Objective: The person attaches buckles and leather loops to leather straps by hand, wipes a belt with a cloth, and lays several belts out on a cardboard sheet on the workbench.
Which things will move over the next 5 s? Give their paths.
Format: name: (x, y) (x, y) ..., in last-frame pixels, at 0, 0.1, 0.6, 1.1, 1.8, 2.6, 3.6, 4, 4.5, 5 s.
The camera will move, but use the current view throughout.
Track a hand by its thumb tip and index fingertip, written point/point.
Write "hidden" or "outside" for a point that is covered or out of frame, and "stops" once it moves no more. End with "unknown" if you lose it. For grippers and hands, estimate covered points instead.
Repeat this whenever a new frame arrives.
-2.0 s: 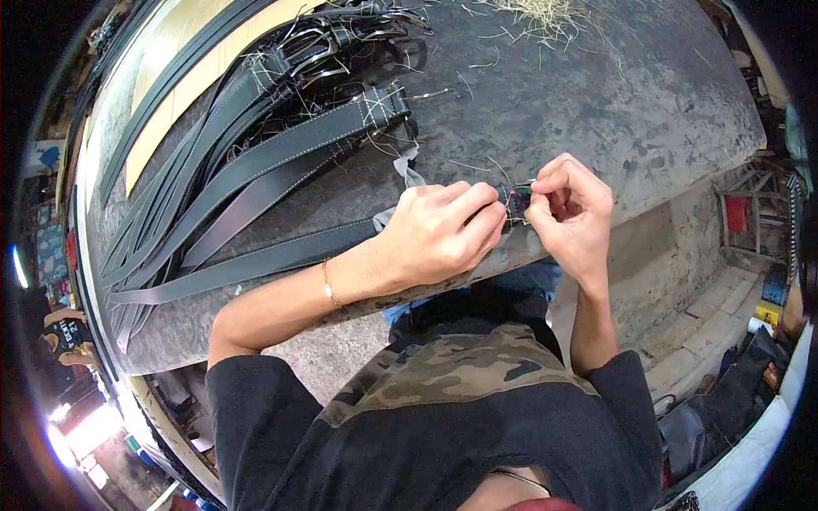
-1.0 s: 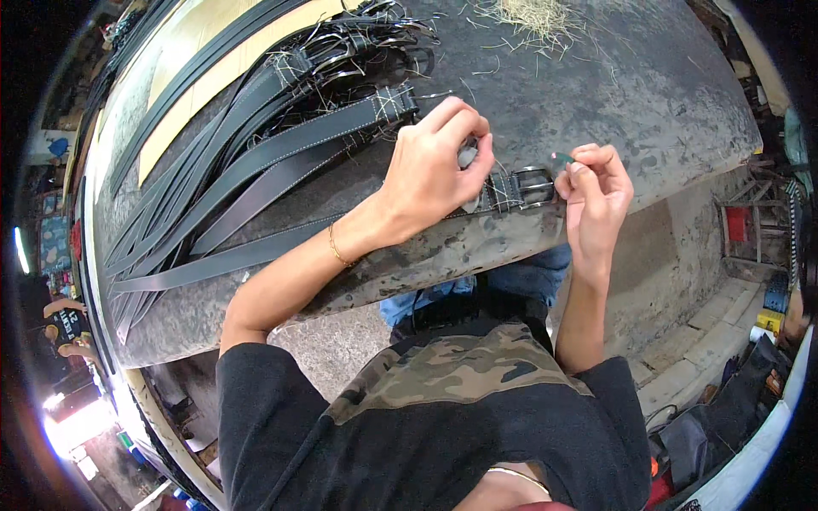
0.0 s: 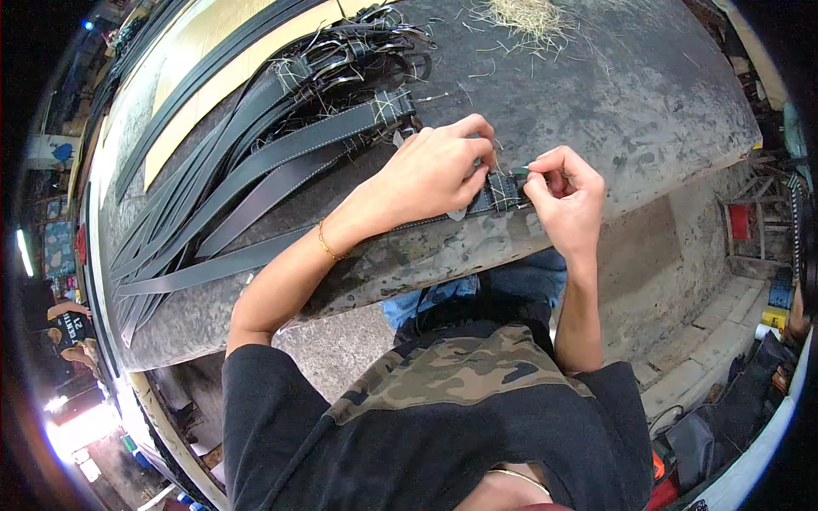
black leather belt with buckle: (286, 243) (286, 242) (286, 242) (287, 243) (314, 238) stops
grey cloth: (458, 208) (451, 209) (456, 206) (456, 207) (390, 193) (401, 192) (398, 188) (405, 192) stops
small green stick with glowing tip: (520, 170) (522, 168) (516, 172) (513, 174) (558, 167) (522, 204) (560, 171) (491, 165) (490, 174) (488, 175)
left hand: (478, 171)/(485, 164) (477, 174)/(489, 166) (480, 168)/(486, 162) (481, 168)/(482, 160) (493, 229)/(490, 190) (480, 244)/(483, 232) (488, 208)/(500, 184) (477, 226)/(488, 209) (474, 231)/(487, 211) (472, 232)/(487, 211)
right hand: (532, 175)/(536, 174) (532, 174)/(537, 171) (529, 179)/(536, 175) (527, 180)/(534, 176) (568, 176)/(571, 166) (532, 213)/(539, 209) (571, 181)/(574, 170) (508, 163)/(503, 150) (504, 172)/(498, 159) (504, 173)/(497, 162)

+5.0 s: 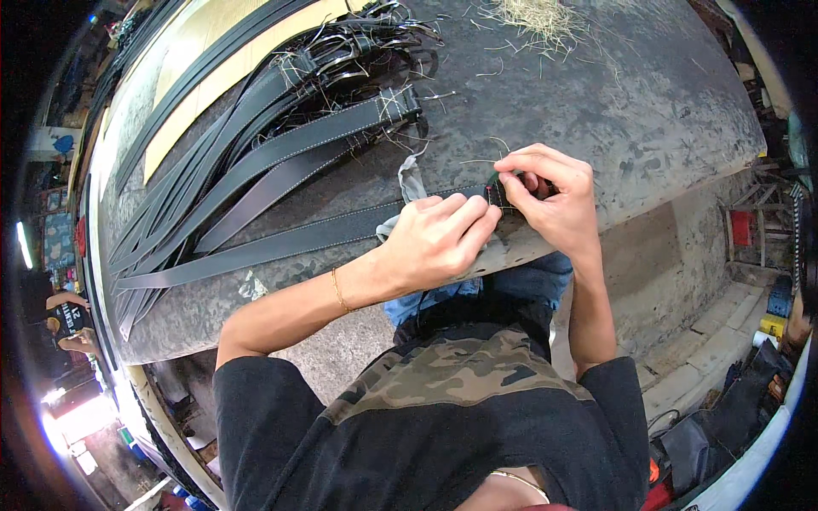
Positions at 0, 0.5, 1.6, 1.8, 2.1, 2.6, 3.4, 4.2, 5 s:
black leather belt with buckle: (313, 236) (305, 238) (307, 245) (304, 242) (310, 239) (317, 237) (318, 234) (317, 234) (280, 247)
grey cloth: (409, 192) (407, 191) (413, 169) (404, 180) (398, 186) (400, 191) (401, 200) (403, 200) (376, 184)
small green stick with glowing tip: (493, 176) (495, 170) (689, 181) (701, 198) (669, 180) (703, 192) (510, 206) (501, 208) (626, 162)
left hand: (476, 233)/(492, 213) (472, 231)/(490, 213) (480, 214)/(503, 206) (470, 227)/(485, 220) (454, 238)/(475, 225) (459, 239)/(476, 227) (458, 252)/(474, 232) (460, 254)/(476, 232) (470, 216)/(453, 190)
right hand: (510, 175)/(503, 163) (511, 171)/(506, 161) (692, 194)/(695, 183) (701, 203)/(706, 199) (674, 195)/(676, 191) (698, 195)/(698, 188) (520, 207)/(523, 201) (514, 212)/(515, 202) (637, 167)/(639, 158)

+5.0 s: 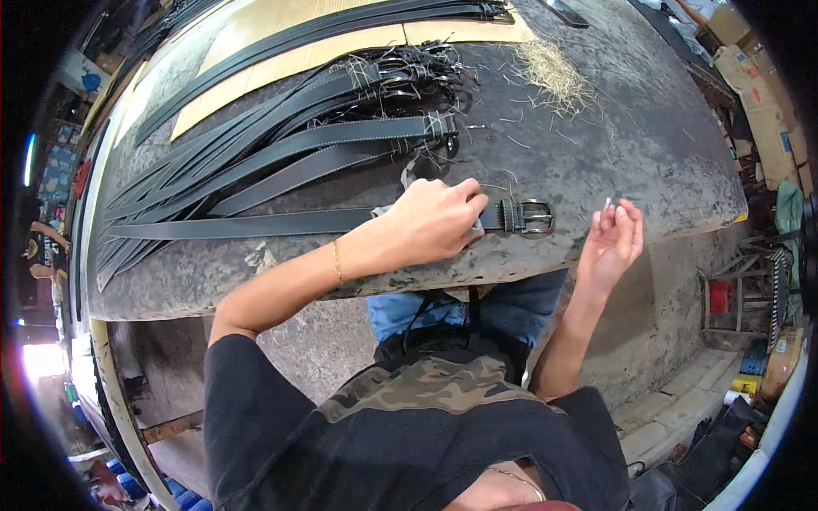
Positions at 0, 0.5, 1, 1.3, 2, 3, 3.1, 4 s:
black leather belt with buckle: (304, 222) (328, 201) (342, 206) (347, 206) (345, 207) (349, 202) (346, 200) (326, 202)
grey cloth: (404, 189) (480, 222) (435, 196) (439, 196) (441, 203) (426, 186) (422, 179) (427, 183)
small green stick with glowing tip: (611, 204) (552, 184) (542, 200) (531, 207) (528, 202) (533, 196) (535, 194) (508, 199)
left hand: (478, 231)/(468, 207) (499, 235)/(493, 208) (502, 240)/(509, 229) (497, 247)/(507, 232) (499, 253)/(506, 238) (474, 238)/(497, 218) (469, 235)/(501, 208) (478, 228)/(488, 215)
right hand: (620, 209)/(622, 202) (562, 184)/(564, 179) (552, 199)/(554, 195) (540, 206)/(540, 204) (538, 201)/(538, 197) (541, 196)/(542, 189) (544, 193)/(545, 186) (519, 201)/(517, 193)

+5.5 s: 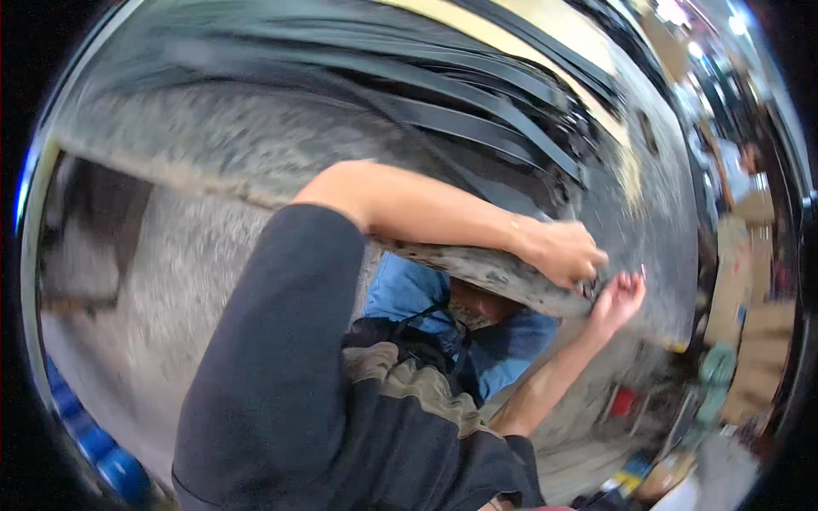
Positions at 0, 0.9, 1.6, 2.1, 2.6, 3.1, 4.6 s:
black leather belt with buckle: (437, 153) (488, 185) (504, 196) (505, 196) (505, 194) (504, 193) (507, 200)
grey cloth: (562, 215) (525, 240) (524, 247) (525, 247) (525, 248) (524, 249) (573, 263)
small green stick with glowing tip: (642, 271) (583, 260) (573, 276) (571, 278) (567, 269) (565, 272) (640, 325)
left hand: (575, 296)/(569, 271) (544, 275)/(564, 270) (541, 292)/(566, 284) (547, 287)/(566, 286) (535, 306)/(566, 290) (532, 310)/(565, 291) (555, 282)/(588, 276)
right hand: (640, 278)/(642, 271) (591, 263)/(592, 260) (578, 278)/(580, 277) (577, 277)/(579, 275) (575, 267)/(576, 264) (571, 271)/(575, 269) (639, 336)/(640, 331)

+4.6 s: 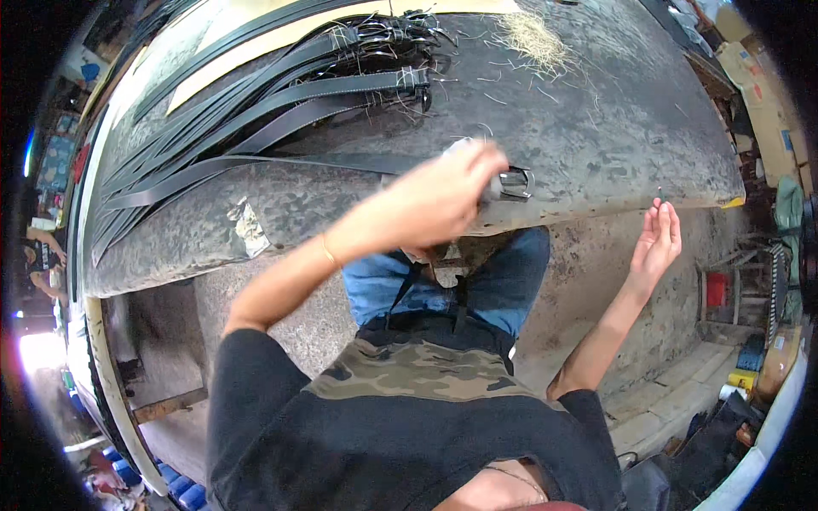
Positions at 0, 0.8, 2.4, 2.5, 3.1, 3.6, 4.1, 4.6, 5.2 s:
black leather belt with buckle: (326, 161) (340, 158) (352, 155) (352, 155) (336, 157) stops
grey cloth: (473, 166) (497, 182) (551, 329) (478, 274) (460, 202) (460, 194) (464, 201) (469, 201) (460, 207)
small green stick with glowing tip: (660, 194) (675, 204) (683, 302) (681, 266) (636, 197) (642, 193) (590, 165) (574, 163) (579, 161)
left hand: (467, 198)/(501, 169) (501, 220)/(519, 181) (538, 340)/(559, 336) (502, 288)/(494, 272) (467, 203)/(476, 190) (468, 203)/(471, 187) (479, 210)/(479, 163) (484, 211)/(500, 167) (477, 216)/(473, 199)
right hand: (664, 209)/(664, 202) (667, 210)/(670, 208) (681, 314)/(682, 307) (681, 276)/(682, 268) (644, 203)/(644, 194) (649, 196)/(648, 188) (598, 171)/(598, 163) (580, 171)/(584, 157) (586, 165)/(587, 154)

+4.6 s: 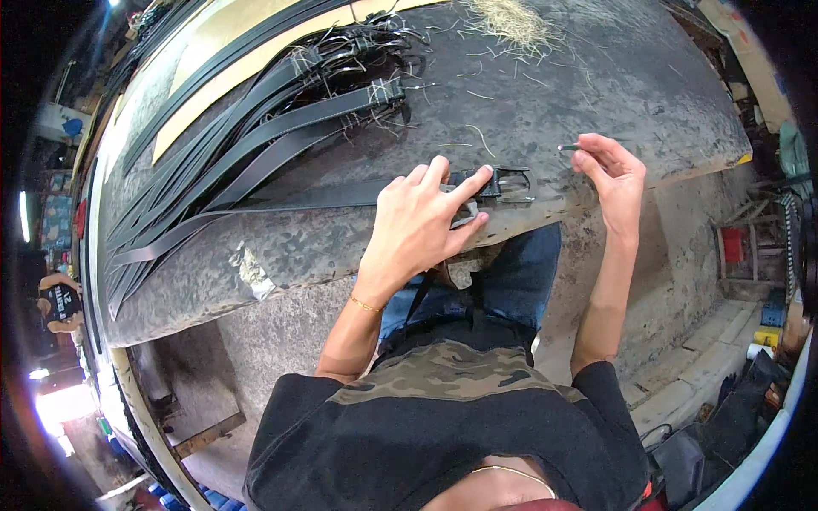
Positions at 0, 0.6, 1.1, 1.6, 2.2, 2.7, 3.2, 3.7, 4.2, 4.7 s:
black leather belt with buckle: (311, 197) (309, 196) (305, 196) (297, 190) (294, 193) (295, 173) (250, 90) (185, 58) (238, 54) (235, 71)
grey cloth: (463, 211) (454, 220) (443, 212) (447, 189) (450, 162) (362, 168) (269, 182) (70, 225) (153, 148) (169, 147)
small green stick with glowing tip: (569, 147) (574, 144) (580, 138) (589, 133) (585, 127) (524, 125) outside hidden hidden hidden
left hand: (480, 218)/(489, 169) (473, 226)/(466, 209) (458, 213)/(467, 199) (467, 180)/(461, 165) (462, 162)/(455, 151) (467, 177)/(463, 166) (266, 194)/(263, 164) (67, 231)/(62, 216) (149, 153)/(149, 130) (171, 150)/(168, 137)
right hand: (577, 155)/(579, 138) (582, 148)/(581, 135) (585, 146)/(585, 134) (589, 138)/(581, 131) (589, 132)/(583, 128) (532, 124)/(535, 122) outside outside outside outside

